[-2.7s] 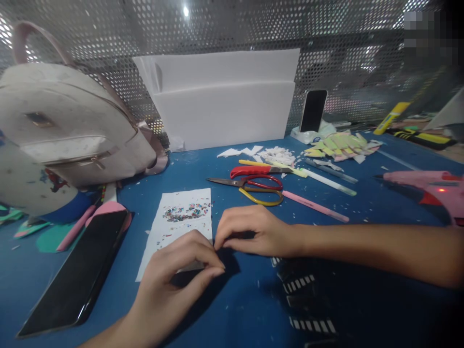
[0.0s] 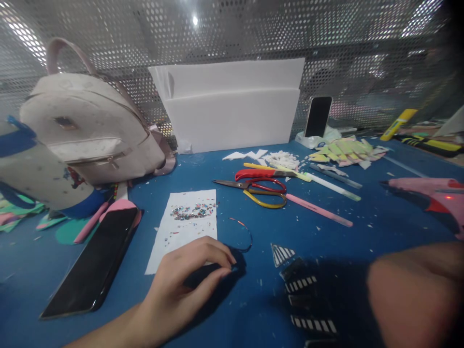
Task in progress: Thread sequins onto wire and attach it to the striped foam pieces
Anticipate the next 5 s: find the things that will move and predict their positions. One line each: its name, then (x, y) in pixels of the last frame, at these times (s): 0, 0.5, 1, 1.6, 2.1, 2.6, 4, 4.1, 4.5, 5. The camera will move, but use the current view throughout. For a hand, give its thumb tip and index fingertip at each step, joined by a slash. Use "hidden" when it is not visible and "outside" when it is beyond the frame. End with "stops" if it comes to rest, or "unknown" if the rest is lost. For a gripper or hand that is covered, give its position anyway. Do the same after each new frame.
thin beaded wire: (249, 231) (247, 233) (246, 229) (244, 233) (239, 234) (238, 237) stops
left hand: (224, 267)/(235, 273) (226, 272)/(237, 280) (226, 267)/(236, 275) (220, 249)/(222, 259) (185, 208)/(185, 212) (185, 215)/(187, 217) (185, 216)/(189, 202) (186, 215)/(189, 201) (184, 215)/(191, 201) (182, 212)/(188, 199)

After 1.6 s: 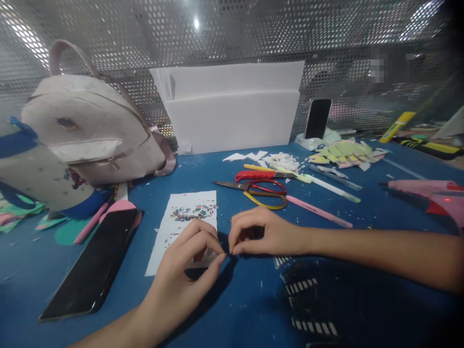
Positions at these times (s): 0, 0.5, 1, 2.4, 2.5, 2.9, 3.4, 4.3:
left hand: (221, 251)/(223, 261) (186, 209)/(186, 213) (186, 217)/(188, 218) (186, 217)/(190, 203) (186, 217)/(190, 202) (185, 216)/(192, 203) (183, 213)/(189, 201) (202, 221)/(204, 227)
right hand: (233, 257)/(235, 255) (230, 235)/(232, 236) (231, 237)/(232, 238) (231, 237)/(232, 237) (231, 238)/(231, 237) (231, 236)/(232, 237) (231, 236)/(232, 237) (232, 230)/(232, 232)

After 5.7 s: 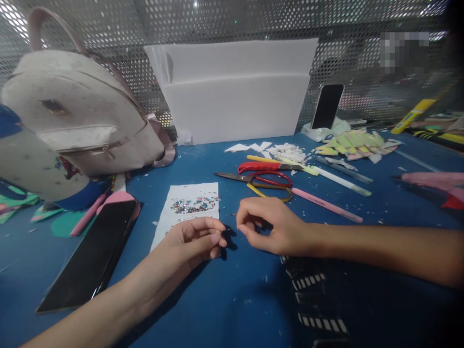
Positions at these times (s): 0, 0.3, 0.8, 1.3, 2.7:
thin beaded wire: (236, 220) (236, 222) (236, 222) (235, 222) (232, 239)
right hand: (242, 228)/(245, 232) (243, 231)/(246, 235) (244, 231)/(247, 235) (243, 232)/(246, 236) (239, 243)/(238, 241)

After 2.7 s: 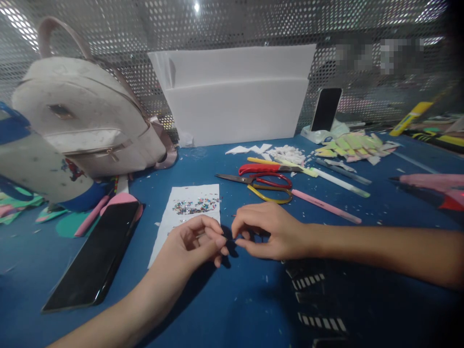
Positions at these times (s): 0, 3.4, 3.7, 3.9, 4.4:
thin beaded wire: (233, 239) (249, 229) (251, 227) (255, 217) (256, 219)
right hand: (240, 243)/(239, 241) (235, 220)/(237, 222) (235, 215)/(238, 218) (240, 199)/(243, 204) (242, 202)/(243, 207)

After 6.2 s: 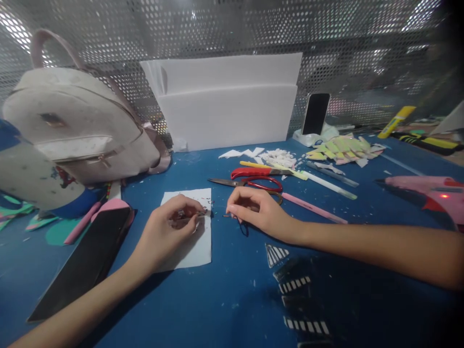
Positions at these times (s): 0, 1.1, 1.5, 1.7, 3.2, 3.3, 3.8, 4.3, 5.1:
thin beaded wire: (240, 223) (239, 223) (229, 219) stops
tiny sequin: hidden (202, 222) (212, 239) stops
left hand: (198, 216)/(204, 214) (200, 221)/(198, 222) (209, 237)/(208, 238) (210, 234)/(207, 227) (210, 236)/(210, 237) stops
right hand: (228, 209)/(230, 214) (231, 211)/(234, 216) (234, 225)/(239, 231) (234, 225)/(239, 232) (235, 233)/(240, 237) stops

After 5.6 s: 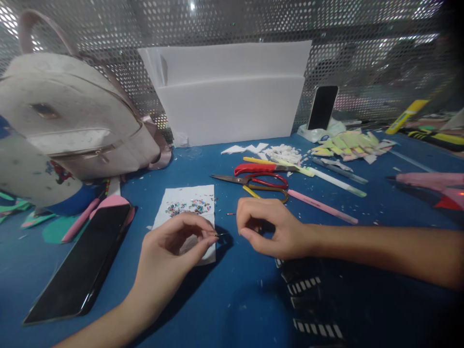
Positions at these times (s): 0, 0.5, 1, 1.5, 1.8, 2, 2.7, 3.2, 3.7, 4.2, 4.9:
thin beaded wire: (234, 218) (234, 218) (233, 232) (231, 235) (231, 235) (230, 239) (233, 244) (242, 228) (239, 234) stops
left hand: (213, 235)/(213, 235) (214, 236)/(213, 235) (214, 238)/(216, 237) (215, 237)/(218, 240) (215, 238)/(220, 241) (219, 239)/(224, 243) (229, 250)/(229, 261) (205, 225)/(205, 231) (190, 219)/(191, 222) (196, 221)/(201, 223) (197, 214)/(197, 218)
right hand: (244, 233)/(249, 240) (244, 234)/(249, 239) (240, 238)/(245, 242) (240, 239)/(243, 243) (240, 240)/(242, 244) (239, 240)/(241, 244) (238, 243)/(233, 246) (237, 234)/(235, 232) (236, 230)/(235, 229) stops

